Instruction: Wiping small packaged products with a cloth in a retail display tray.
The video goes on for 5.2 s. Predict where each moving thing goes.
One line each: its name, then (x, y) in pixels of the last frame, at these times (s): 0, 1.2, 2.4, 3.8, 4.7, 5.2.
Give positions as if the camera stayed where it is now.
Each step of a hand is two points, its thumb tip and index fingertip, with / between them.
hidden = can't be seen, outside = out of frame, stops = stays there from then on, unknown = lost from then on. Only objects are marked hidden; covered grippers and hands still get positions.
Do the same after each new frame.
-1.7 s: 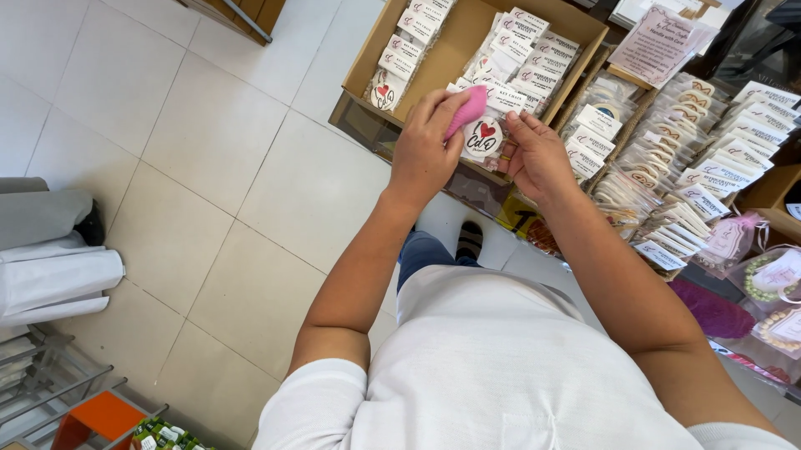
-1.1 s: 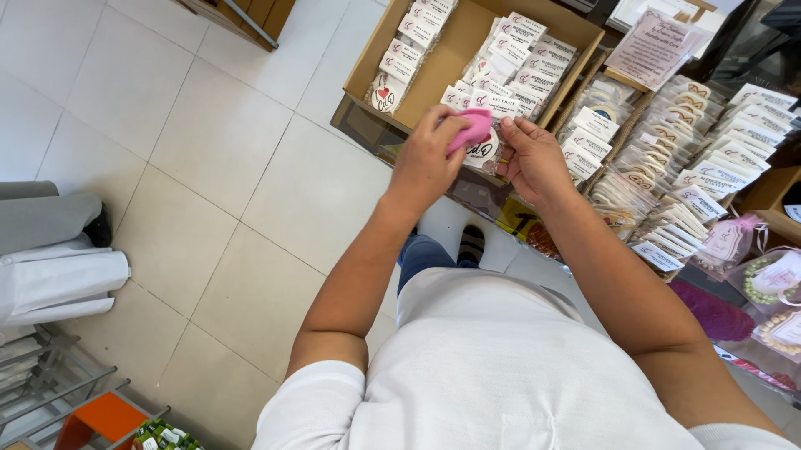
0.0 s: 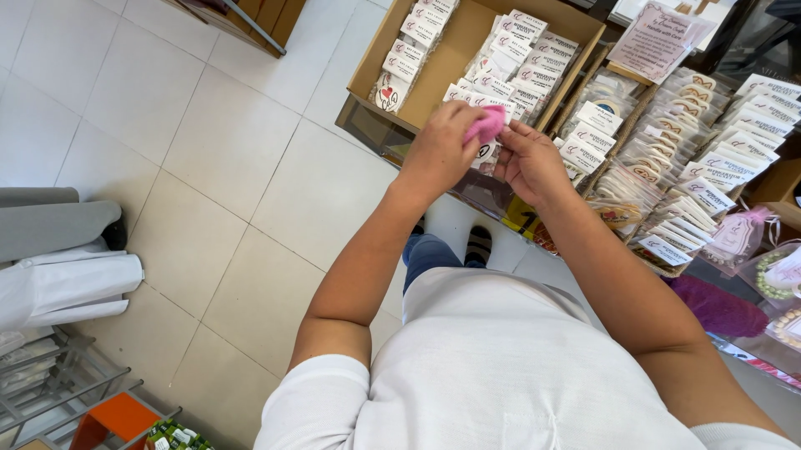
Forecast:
pink cloth: (486, 124) (463, 125) (487, 126) (449, 53) (446, 57) (470, 81)
packaged white heart keychain: (488, 143) (505, 119) (530, 107) (513, 70) (523, 51) (523, 51)
left hand: (481, 134)/(484, 114) (458, 129)/(460, 114) (479, 135)/(488, 111) (447, 55)/(456, 37) (438, 60)/(448, 34) (468, 74)/(483, 61)
right hand: (505, 128)/(490, 119) (524, 117)/(514, 101) (554, 86)/(529, 77) (524, 85)/(543, 53) (558, 84)/(560, 66) (524, 161)/(541, 140)

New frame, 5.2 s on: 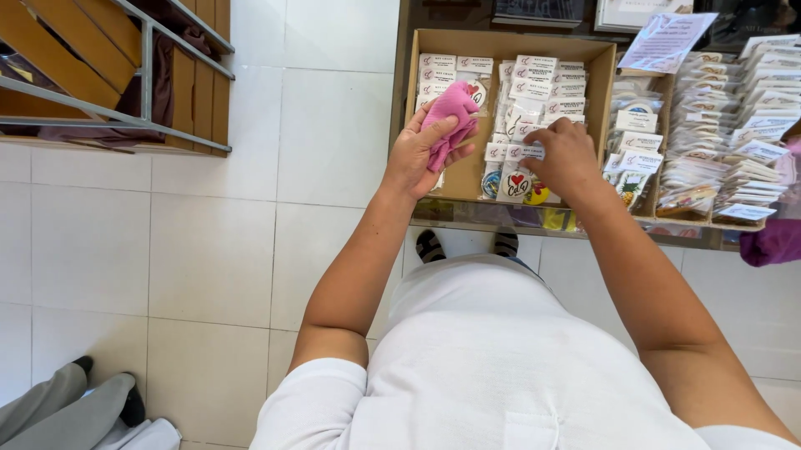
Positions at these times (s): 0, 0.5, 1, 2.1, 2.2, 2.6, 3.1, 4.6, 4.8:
pink cloth: (452, 120) (450, 106) (501, 116) (482, 106) (505, 105) (473, 132) (463, 129) (480, 97) (456, 85)
packaged white heart keychain: (518, 177) (525, 166) (526, 124) (511, 130) (515, 135) (511, 112) (516, 91) (529, 78) (537, 84)
left hand: (450, 117)/(455, 98) (454, 108)/(448, 85) (504, 130)/(500, 96) (483, 120)/(479, 94) (506, 124)/(509, 96) (473, 141)/(469, 120) (463, 139)/(461, 116) (482, 106)/(477, 86) (459, 89)/(454, 71)
right hand: (521, 166)/(528, 142) (528, 157)/(534, 141) (526, 102)/(521, 102) (514, 107)/(506, 111) (512, 108)/(500, 109) (523, 90)/(514, 93) (536, 72)/(523, 64) (538, 65)/(536, 49) (544, 76)/(556, 46)

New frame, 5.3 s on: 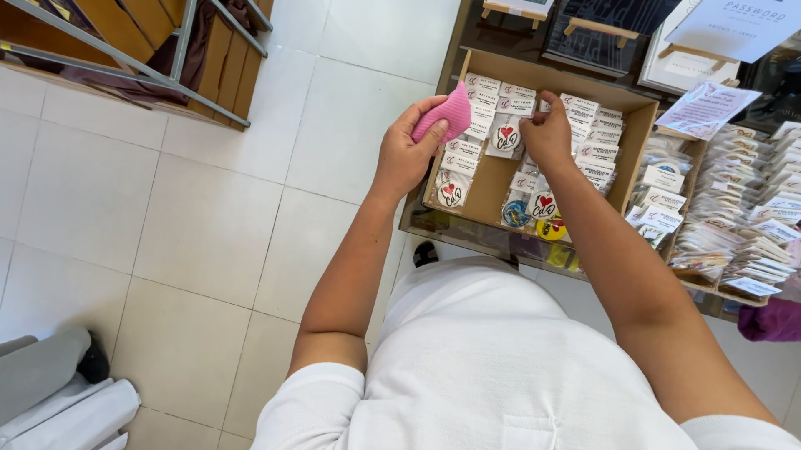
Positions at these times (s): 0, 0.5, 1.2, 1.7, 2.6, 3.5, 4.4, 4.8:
pink cloth: (447, 116) (455, 118) (459, 122) (461, 129) (479, 135) (451, 148) (400, 140) (410, 118)
packaged white heart keychain: (508, 127) (507, 129) (501, 124) (505, 116) (447, 81) stops
packaged white heart keychain: (543, 201) (543, 201) hidden hidden (538, 201) (535, 194) (429, 165) (419, 155)
left hand: (447, 120)/(448, 102) (455, 123)/(457, 102) (459, 129)/(461, 109) (460, 135)/(462, 115) (480, 142)/(478, 123) (454, 162)/(449, 138) (400, 158)/(392, 132) (412, 141)/(414, 114)
right hand: (521, 121)/(542, 94) (511, 140)/(521, 116) (496, 144)/(502, 128) (489, 148)/(493, 126) (524, 177)/(532, 160) (486, 128)/(483, 135) (441, 124)/(428, 128) (434, 124)/(425, 131)

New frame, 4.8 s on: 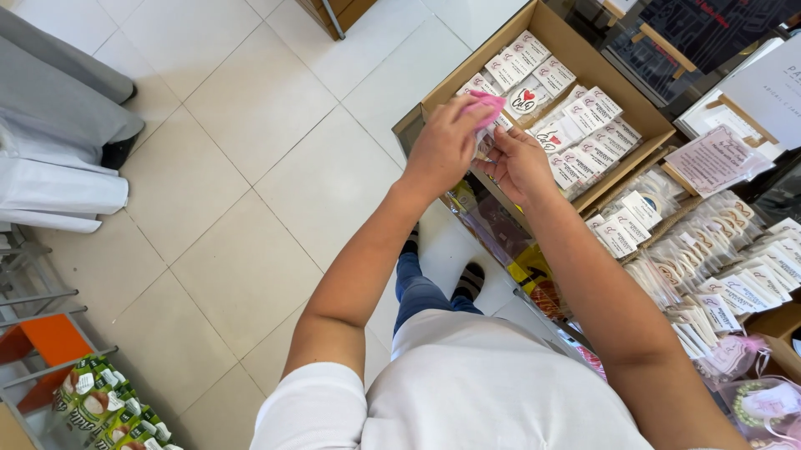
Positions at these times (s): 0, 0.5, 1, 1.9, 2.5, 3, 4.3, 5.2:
pink cloth: (483, 108) (482, 122) (450, 128) (491, 138) (448, 97) (506, 179) (525, 167) (476, 134)
packaged white heart keychain: (487, 134) (501, 119) (497, 118) (524, 125) (541, 141) (534, 141) (544, 112) (557, 137)
left hand: (474, 131)/(489, 107) (470, 148)/(487, 121) (447, 146)/(452, 121) (499, 130)/(510, 112) (434, 83)/(451, 73) (510, 157)/(510, 146) (510, 142)/(522, 140) (460, 108)/(478, 105)
right hand: (500, 127)/(489, 129) (519, 116)/(509, 117) (530, 114)/(519, 109) (549, 105)/(544, 109) (563, 137)/(568, 131) (553, 133)/(562, 117) (566, 133)/(571, 107) (583, 126)/(593, 119)

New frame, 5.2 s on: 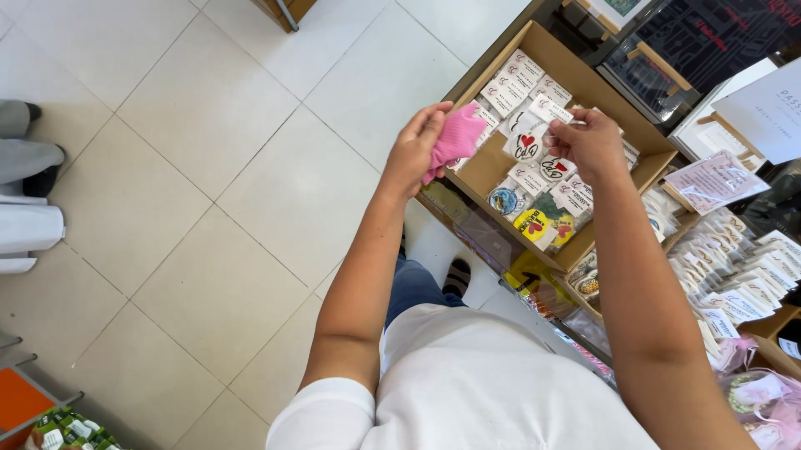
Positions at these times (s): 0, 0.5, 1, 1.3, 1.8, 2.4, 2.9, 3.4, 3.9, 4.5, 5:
pink cloth: (456, 139) (461, 144) (473, 153) (482, 174) (485, 160) (483, 173) (489, 178) (507, 151) (489, 168) (474, 134) (487, 131)
packaged white heart keychain: (557, 166) (557, 166) (557, 166) (557, 166) (557, 166) (557, 166) (583, 149) (572, 200) (556, 217) (518, 210) (516, 207)
left hand: (439, 113)/(455, 108) (442, 118)/(463, 115) (456, 127)/(477, 126) (468, 150)/(487, 148) (483, 153)/(489, 141) (482, 169)/(481, 152) (490, 175)/(487, 156) (497, 168)/(504, 136) (472, 195)/(494, 177) (457, 154)/(476, 128) (476, 147)/(502, 132)
right hand: (557, 120)/(565, 113) (547, 132)/(557, 119) (560, 123)/(565, 110) (521, 145)/(520, 139) (558, 159)/(562, 150) (562, 142)/(581, 118) (575, 135)/(591, 128) (548, 136)/(540, 138) (519, 136)/(507, 142) (501, 139)/(490, 143) (494, 143)/(481, 143)

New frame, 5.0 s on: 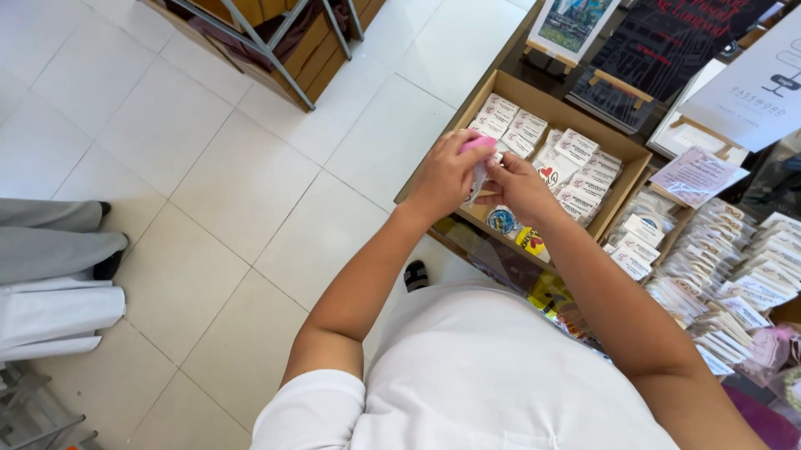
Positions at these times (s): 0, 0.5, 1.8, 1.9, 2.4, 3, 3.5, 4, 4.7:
pink cloth: (478, 146) (491, 151) (509, 128) (516, 132) (520, 138) (509, 160) (512, 175) (500, 173) (506, 146)
packaged white heart keychain: (482, 175) (526, 161) (590, 164) (594, 149) stops
packaged white heart keychain: (554, 167) (554, 167) (554, 167) (554, 167) (554, 167) (554, 167) (554, 167) (579, 160) (590, 144)
left hand: (471, 162)/(491, 146) (492, 151)/(497, 137) (502, 126)/(510, 105) (507, 131)/(515, 111) (513, 138)/(521, 117) (517, 154)/(513, 138) (517, 162)/(536, 150) (497, 147)/(511, 160) (501, 134)/(506, 132)
right hand: (489, 159)/(478, 161) (516, 159)/(512, 156) (563, 182)/(574, 168) (566, 181)/(576, 165) (571, 169)/(572, 157) (567, 201)/(580, 182) (569, 182)/(590, 167) (572, 162)/(601, 145) (581, 129)/(571, 131)

